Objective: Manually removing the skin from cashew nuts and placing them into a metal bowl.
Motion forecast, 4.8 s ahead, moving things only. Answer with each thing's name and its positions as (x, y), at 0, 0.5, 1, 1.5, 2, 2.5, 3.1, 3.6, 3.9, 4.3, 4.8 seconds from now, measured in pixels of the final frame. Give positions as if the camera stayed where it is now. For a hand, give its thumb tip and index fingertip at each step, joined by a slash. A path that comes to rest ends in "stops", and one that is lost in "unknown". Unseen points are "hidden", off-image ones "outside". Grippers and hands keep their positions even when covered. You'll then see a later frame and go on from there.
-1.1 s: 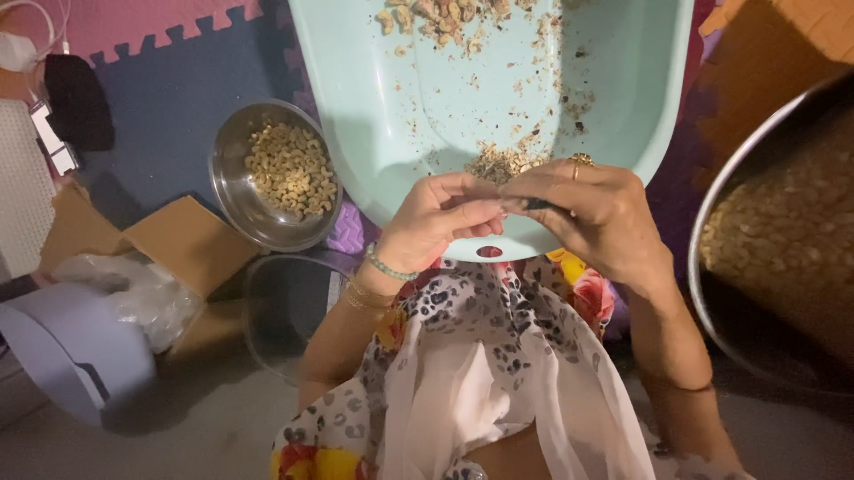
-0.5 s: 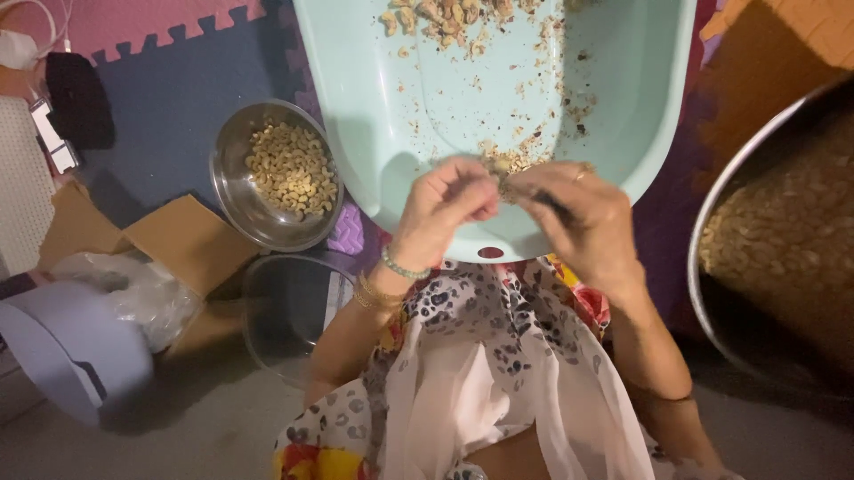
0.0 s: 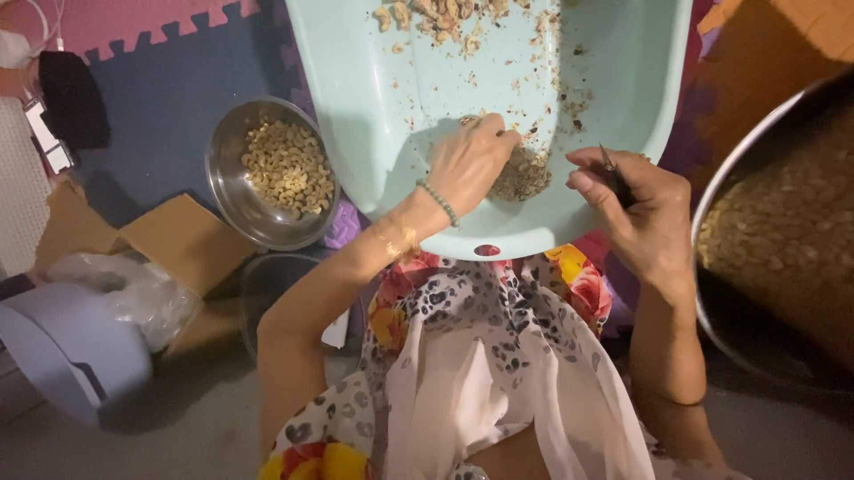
small dark-handled knife: (612, 172) (613, 164) (592, 186) (567, 192) (532, 193) (528, 188) (560, 193) (554, 187) (530, 203) stops
cashew nut: hidden hidden (535, 172) (517, 179) (516, 174) (507, 176) (511, 186) (504, 182) stops
left hand: (498, 146)/(513, 136) (518, 155)/(525, 148) (519, 188)/(534, 171) (510, 190)/(517, 177) (507, 192)/(508, 168) (505, 188)/(504, 166) (503, 196)/(513, 172) (494, 180)/(500, 163) (488, 174)/(491, 155) (498, 186)/(495, 159) (503, 195)/(501, 160)
right hand: (576, 178)/(577, 163) (580, 169)/(579, 152) (548, 189)/(550, 156) (545, 199)/(541, 152) (538, 196)/(531, 180) (530, 190)/(523, 180) (519, 196)/(522, 180) (517, 190)/(520, 187) (536, 210)/(518, 196) stops

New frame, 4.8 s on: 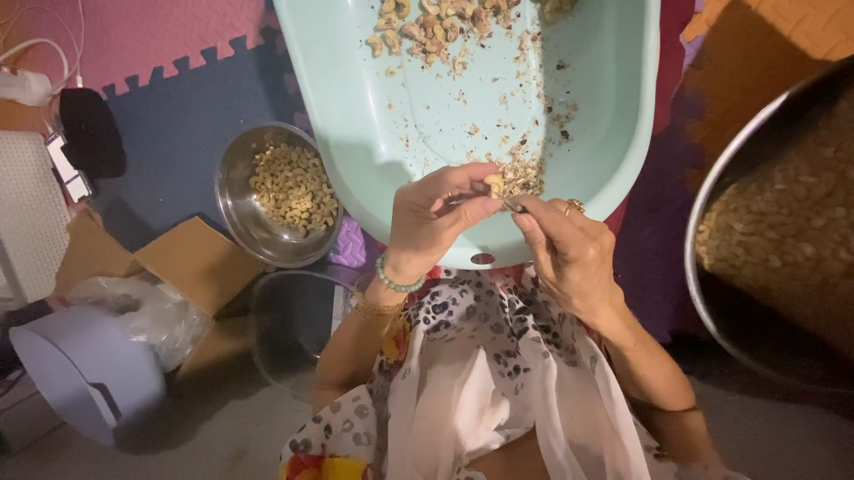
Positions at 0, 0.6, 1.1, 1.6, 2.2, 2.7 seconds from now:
left hand: (495, 203)/(492, 168) (487, 206)/(488, 169) (484, 207)/(489, 170) (482, 204)/(488, 172) (480, 208)/(486, 172) (483, 221)/(487, 189)
right hand: (523, 214)/(513, 204) (526, 210)/(519, 201) (526, 208)/(517, 200) (526, 205)/(517, 197) (524, 208)/(518, 203) (530, 202)/(524, 185)

